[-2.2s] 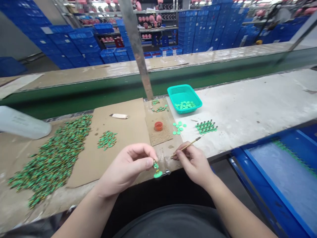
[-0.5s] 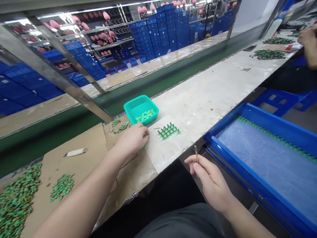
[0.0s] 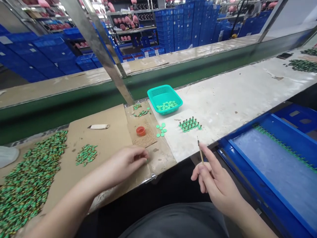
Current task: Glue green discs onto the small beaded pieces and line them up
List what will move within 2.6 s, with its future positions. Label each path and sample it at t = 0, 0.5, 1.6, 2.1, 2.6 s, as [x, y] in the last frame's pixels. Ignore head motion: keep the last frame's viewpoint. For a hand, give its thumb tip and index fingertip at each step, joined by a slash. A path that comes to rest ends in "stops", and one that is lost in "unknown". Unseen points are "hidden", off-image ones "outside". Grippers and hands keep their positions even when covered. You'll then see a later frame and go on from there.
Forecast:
wooden glue stick with needle tip: [202, 157] [163, 139] [140, 117] [140, 133] [141, 154]
green disc: hidden [143, 157] hidden hidden [150, 159]
left hand: [147, 154]/[147, 159] [136, 171]/[144, 164] unknown
right hand: [199, 166]/[190, 148] [159, 139]/[150, 139] [131, 125]/[137, 132] unknown

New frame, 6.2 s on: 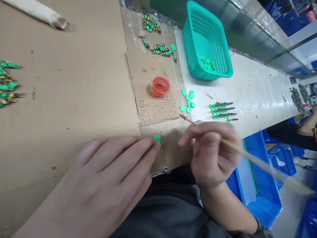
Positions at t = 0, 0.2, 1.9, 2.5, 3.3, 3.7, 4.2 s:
wooden glue stick with needle tip: [238, 150] [176, 152] [239, 166] [214, 183] [221, 129] [211, 125] [211, 132]
green disc: hidden [153, 136] [156, 146] stops
green and gold beaded piece: hidden hidden [123, 170] [172, 199] [159, 144] [160, 144] [165, 144]
right hand: [197, 135]/[183, 135] [166, 145]/[159, 149] [239, 153]/[212, 162] [181, 193]/[189, 183] [211, 140]/[215, 133] [202, 134]/[197, 136] [205, 141]/[200, 143]

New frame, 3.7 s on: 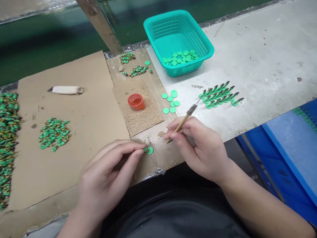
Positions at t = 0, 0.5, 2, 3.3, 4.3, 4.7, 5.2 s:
wooden glue stick with needle tip: [182, 122] [178, 130] [160, 133] [184, 117] [242, 162] [289, 129] [277, 106]
green disc: [150, 151] [151, 150] [149, 150] [149, 151] [204, 125] [216, 120] [216, 122]
green and gold beaded piece: [145, 150] [150, 149] [149, 151] [147, 151] [210, 124] [223, 118] [222, 120]
left hand: [139, 151]/[144, 151] [144, 156]/[149, 153] [143, 153]/[149, 152] [142, 152]/[145, 153] [214, 125]/[200, 126] [225, 123]/[220, 117] [222, 121]/[218, 122]
right hand: [172, 134]/[166, 137] [170, 142]/[166, 145] [148, 144]/[150, 148] [155, 134]/[166, 143] [235, 161]/[222, 171] [275, 126]/[259, 136] [263, 110]/[247, 122]

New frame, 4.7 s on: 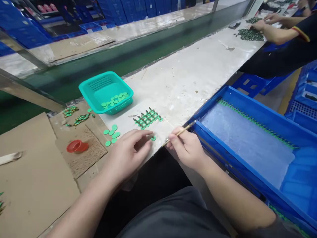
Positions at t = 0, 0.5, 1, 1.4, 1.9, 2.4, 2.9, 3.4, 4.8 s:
wooden glue stick with needle tip: [179, 133] [166, 122] [163, 122] [163, 122] [164, 121] [160, 121] [176, 117] [174, 126] [152, 137]
green disc: [153, 139] [154, 139] [154, 139] [154, 140] [154, 141] [154, 140] [154, 140] [147, 149] [137, 159]
green and gold beaded piece: [152, 137] [152, 138] [153, 138] [153, 139] [153, 139] [152, 139] [152, 138] [144, 146] [135, 158]
left hand: [150, 141]/[153, 136] [149, 140]/[152, 140] [150, 140]/[152, 142] [150, 140]/[153, 142] [150, 140]/[153, 143] [149, 141]/[151, 144] [149, 142]/[151, 142] [143, 140]/[140, 152] [134, 162]/[136, 158]
right hand: [167, 135]/[169, 143] [154, 130]/[159, 137] [149, 133]/[155, 138] [149, 132]/[155, 139] [149, 132]/[156, 138] [147, 133]/[154, 139] [164, 118]/[168, 127] [163, 128]/[166, 136] [142, 150]/[145, 154]

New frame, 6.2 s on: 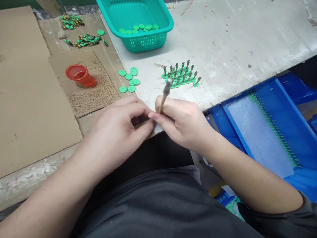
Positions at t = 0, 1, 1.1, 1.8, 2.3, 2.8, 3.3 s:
wooden glue stick with needle tip: [164, 98] [206, 98] [206, 103] [219, 120] [227, 124] [220, 118] [221, 143]
green disc: hidden hidden [157, 130] [184, 95] [193, 83] [190, 85] [190, 85]
green and gold beaded piece: hidden hidden [151, 121] [183, 92] [193, 80] stops
right hand: [151, 113]/[150, 121] [181, 102]/[182, 113] [182, 105]/[181, 116] [202, 118]/[197, 127] [215, 121]/[210, 130] [221, 124]/[201, 122] [210, 148]/[191, 135]

